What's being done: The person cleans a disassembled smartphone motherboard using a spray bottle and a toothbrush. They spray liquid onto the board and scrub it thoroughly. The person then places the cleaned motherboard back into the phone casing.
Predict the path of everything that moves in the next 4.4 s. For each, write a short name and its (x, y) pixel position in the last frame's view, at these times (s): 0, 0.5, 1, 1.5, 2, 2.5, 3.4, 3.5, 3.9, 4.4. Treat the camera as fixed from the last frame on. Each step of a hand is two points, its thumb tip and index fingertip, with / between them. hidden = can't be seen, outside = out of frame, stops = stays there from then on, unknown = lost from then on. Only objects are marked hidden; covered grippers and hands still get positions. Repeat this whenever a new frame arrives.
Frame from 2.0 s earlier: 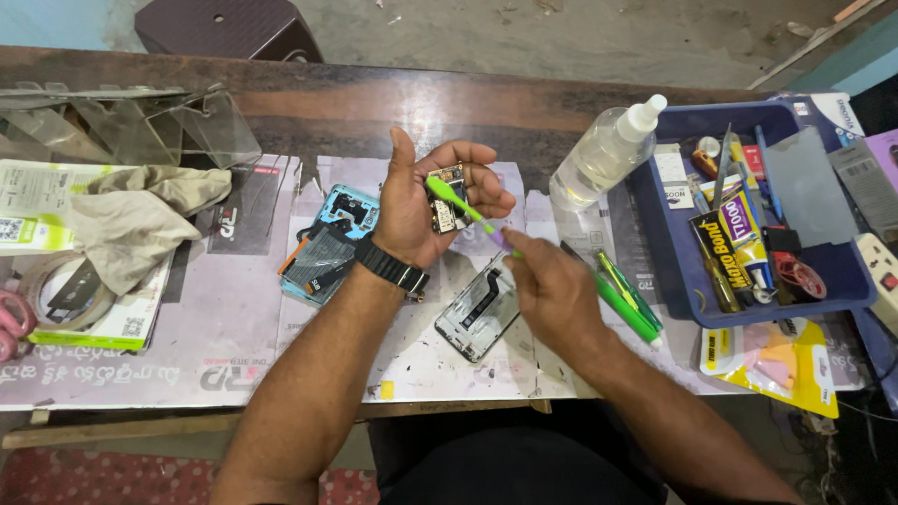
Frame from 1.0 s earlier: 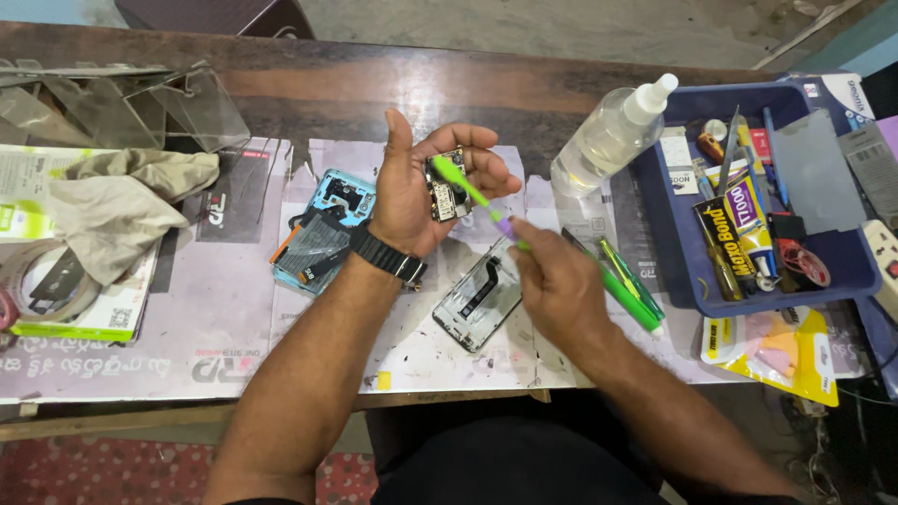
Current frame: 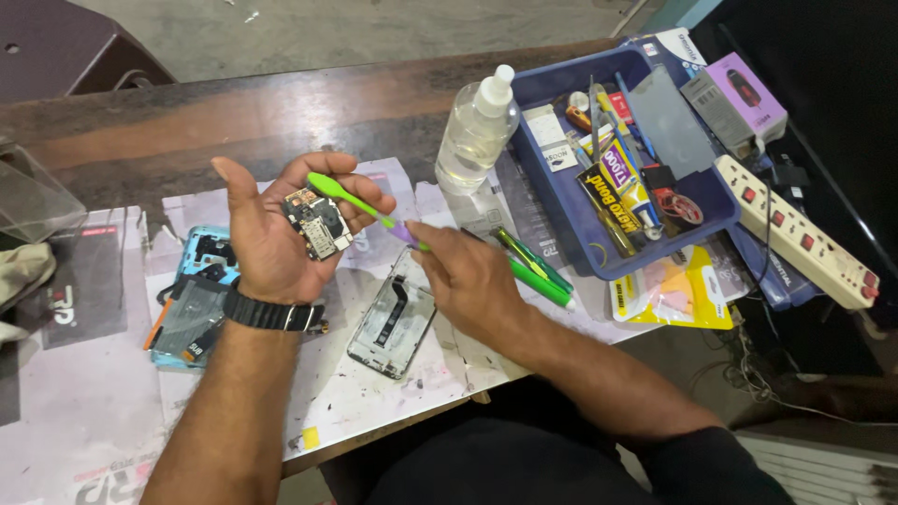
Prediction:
smartphone motherboard: (317, 224) (310, 227) (307, 223) (305, 221) (288, 219) (293, 221) (298, 225) (301, 228) (287, 224) (290, 224)
green and purple toothbrush: (401, 231) (398, 238) (399, 244) (399, 256) (403, 274) (409, 261) (386, 270) (380, 256) (390, 275) (387, 282)
left hand: (205, 164)/(344, 171) (209, 168)/(339, 167) (201, 168)/(334, 163) (188, 163)/(326, 158) (169, 167)/(312, 157) (174, 168)/(319, 158) (184, 169)/(327, 163) (186, 166)/(330, 164) (164, 170)/(316, 159) (166, 173)/(316, 163)
right hand: (415, 264)/(411, 232) (408, 269)/(406, 237) (410, 270)/(408, 240) (410, 278)/(405, 249) (423, 292)/(413, 266) (418, 286)/(410, 258) (398, 290)/(392, 260) (393, 287)/(387, 257) (402, 301)/(394, 272) (403, 305)/(389, 278)

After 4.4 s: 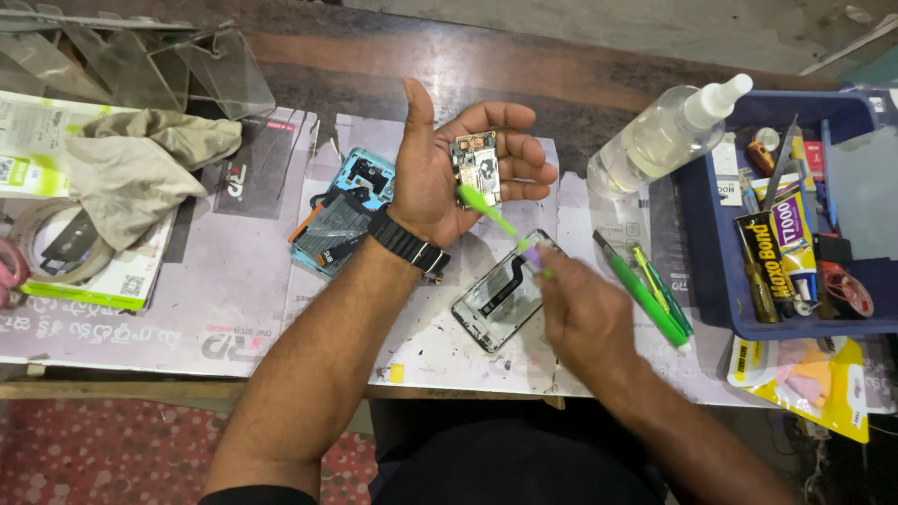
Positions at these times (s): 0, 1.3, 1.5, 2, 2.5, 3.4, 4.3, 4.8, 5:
smartphone motherboard: (477, 170) hidden hidden (501, 189) (499, 173) (492, 174) (499, 189) stops
green and purple toothbrush: (532, 255) (612, 244) (615, 233) (544, 183) (573, 160) (588, 221) (600, 217) (599, 213) (577, 230)
left hand: (399, 89)/(522, 121) (477, 120)/(503, 154) (524, 146)/(527, 186) (479, 127)/(520, 149) (489, 133)/(531, 135) (442, 93)/(549, 138) (456, 98)/(565, 152) (461, 99)/(567, 165) (456, 98)/(565, 161)
right hand: (537, 282)/(539, 252) (612, 267)/(616, 242) (613, 260)/(619, 236) (505, 230)/(527, 207) (525, 199)/(539, 184) (572, 247)/(579, 225) (594, 231)/(605, 210) (586, 236)/(595, 218) (580, 244)/(581, 226)

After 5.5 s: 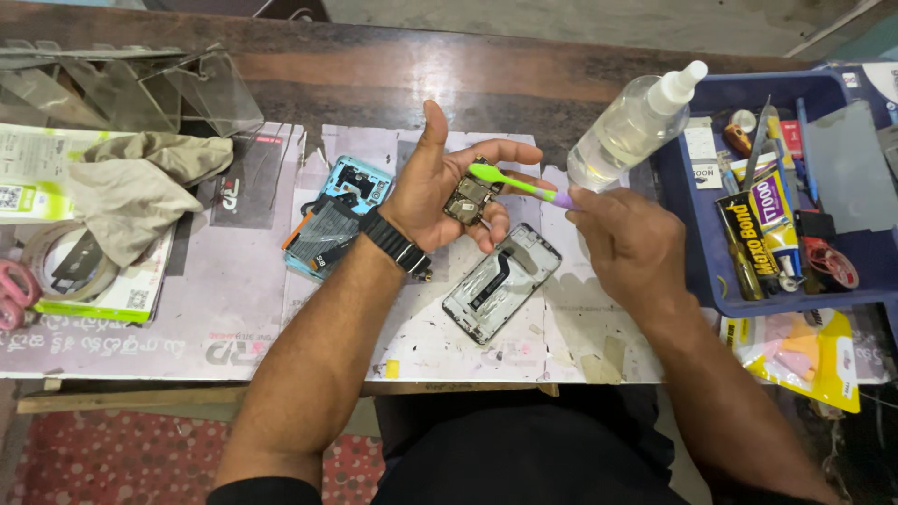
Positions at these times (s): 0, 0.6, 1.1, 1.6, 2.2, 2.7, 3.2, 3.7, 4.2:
smartphone motherboard: (471, 194) (461, 158) (462, 159) (468, 163) (470, 168) stops
green and purple toothbrush: (561, 199) (558, 238) (513, 192) stops
clear spray bottle: (631, 129) (631, 129) (626, 127) (604, 259) (547, 252) (547, 251) (558, 222) (576, 211) (556, 244)
left hand: (421, 102)/(536, 156) (424, 87)/(496, 116) (427, 83)/(506, 127) (426, 78)/(521, 125) (425, 78)/(528, 128) (427, 80)/(528, 130) (427, 81)/(531, 132) (420, 79)/(530, 130) (418, 81)/(531, 130)
right hand: (566, 222)/(563, 208) (550, 262)/(560, 236) (598, 130)/(703, 58) (657, 237)/(621, 101) (513, 265)/(533, 163) (514, 269)/(532, 170) (523, 235)/(550, 135) (543, 226)/(597, 126) (520, 259)/(545, 164)

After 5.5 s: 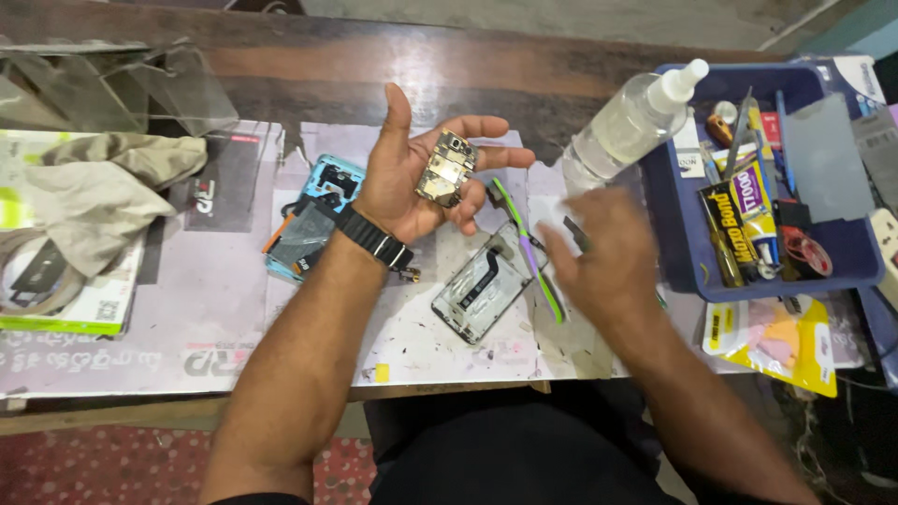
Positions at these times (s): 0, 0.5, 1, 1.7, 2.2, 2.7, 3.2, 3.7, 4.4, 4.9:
smartphone motherboard: (446, 170) (441, 172) (442, 176) (458, 192) (455, 192) (457, 192) (455, 196) (458, 192) (462, 197) (462, 199)
green and purple toothbrush: (529, 252) (522, 229) (568, 203) (545, 196) (543, 194) (560, 194) (528, 189) (538, 179) (507, 201) (517, 200)
left hand: (379, 86)/(502, 125) (342, 92)/(500, 125) (362, 95)/(507, 128) (424, 105)/(524, 154) (415, 101)/(527, 158) (412, 96)/(527, 156) (413, 100)/(526, 164) (413, 103)/(524, 162) (427, 106)/(532, 172) (423, 107)/(527, 170)
right hand: (548, 224)/(575, 198) (519, 241)/(535, 242) (556, 211)/(567, 196) (554, 205)/(543, 174) (557, 210)/(543, 184) (565, 207)/(554, 183) (540, 203)/(524, 180) (543, 208)/(528, 186) (531, 207)/(497, 200) (534, 202)/(498, 197)

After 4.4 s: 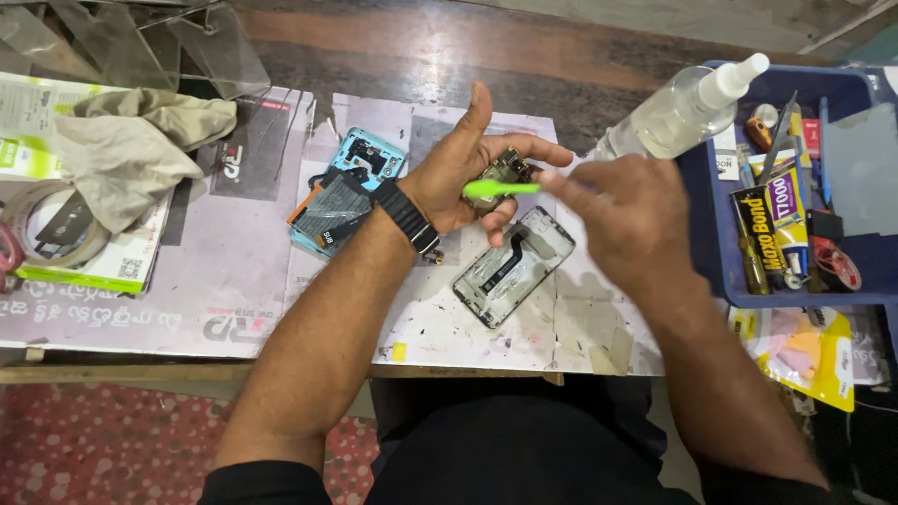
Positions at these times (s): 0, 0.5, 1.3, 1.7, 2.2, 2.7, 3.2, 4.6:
smartphone motherboard: (500, 180) (500, 182) (496, 178) (500, 175) (502, 173) (484, 131) (485, 132) (498, 155)
green and purple toothbrush: (550, 187) (561, 187) (548, 200) (563, 184) (575, 185) (552, 189) (576, 169) (603, 162)
left hand: (477, 80)/(573, 159) (472, 81)/(569, 156) (469, 79)/(564, 158) (465, 76)/(562, 158) (454, 76)/(551, 152) (412, 68)/(512, 76) (419, 68)/(519, 84) (441, 66)/(550, 120)
right hand: (572, 195)/(539, 185) (575, 190)/(539, 182) (568, 183)/(541, 180) (568, 184)/(550, 184) (588, 191)/(569, 176) (568, 214)/(548, 187) (586, 198)/(565, 181) (621, 190)/(599, 171)

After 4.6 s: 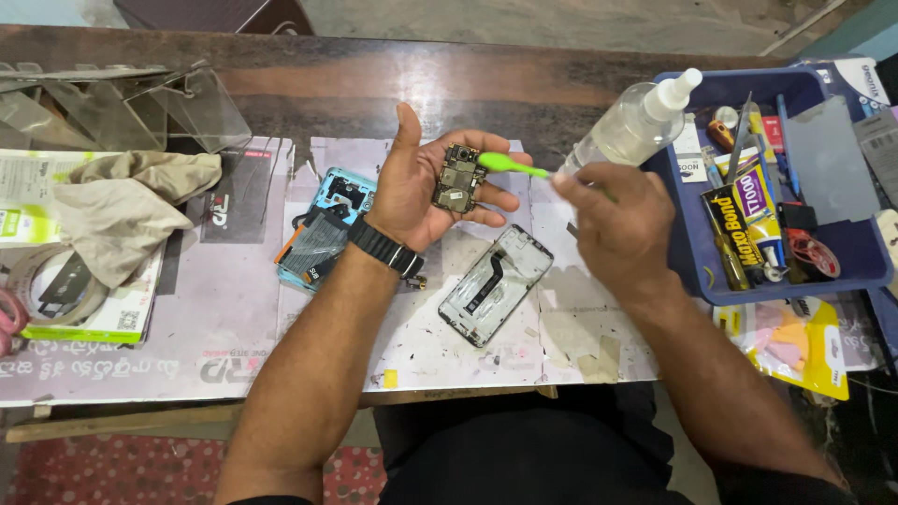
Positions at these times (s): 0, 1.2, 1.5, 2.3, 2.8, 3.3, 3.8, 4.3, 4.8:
green and purple toothbrush: (557, 177) (555, 193) (555, 181) (548, 178) (549, 182) (545, 176) (537, 191) (515, 214) (510, 219)
left hand: (395, 106)/(504, 143) (398, 105)/(512, 147) (401, 106)/(512, 151) (405, 107)/(516, 156) (390, 108)/(517, 154) (401, 109)/(518, 158) stops
right hand: (579, 200)/(553, 186) (571, 201)/(557, 197) (577, 192)/(564, 185) (569, 190)/(558, 182) (572, 189)/(566, 181) (566, 196)/(547, 184) (553, 200)/(536, 193) (537, 209)/(521, 206) (543, 211)/(527, 210)

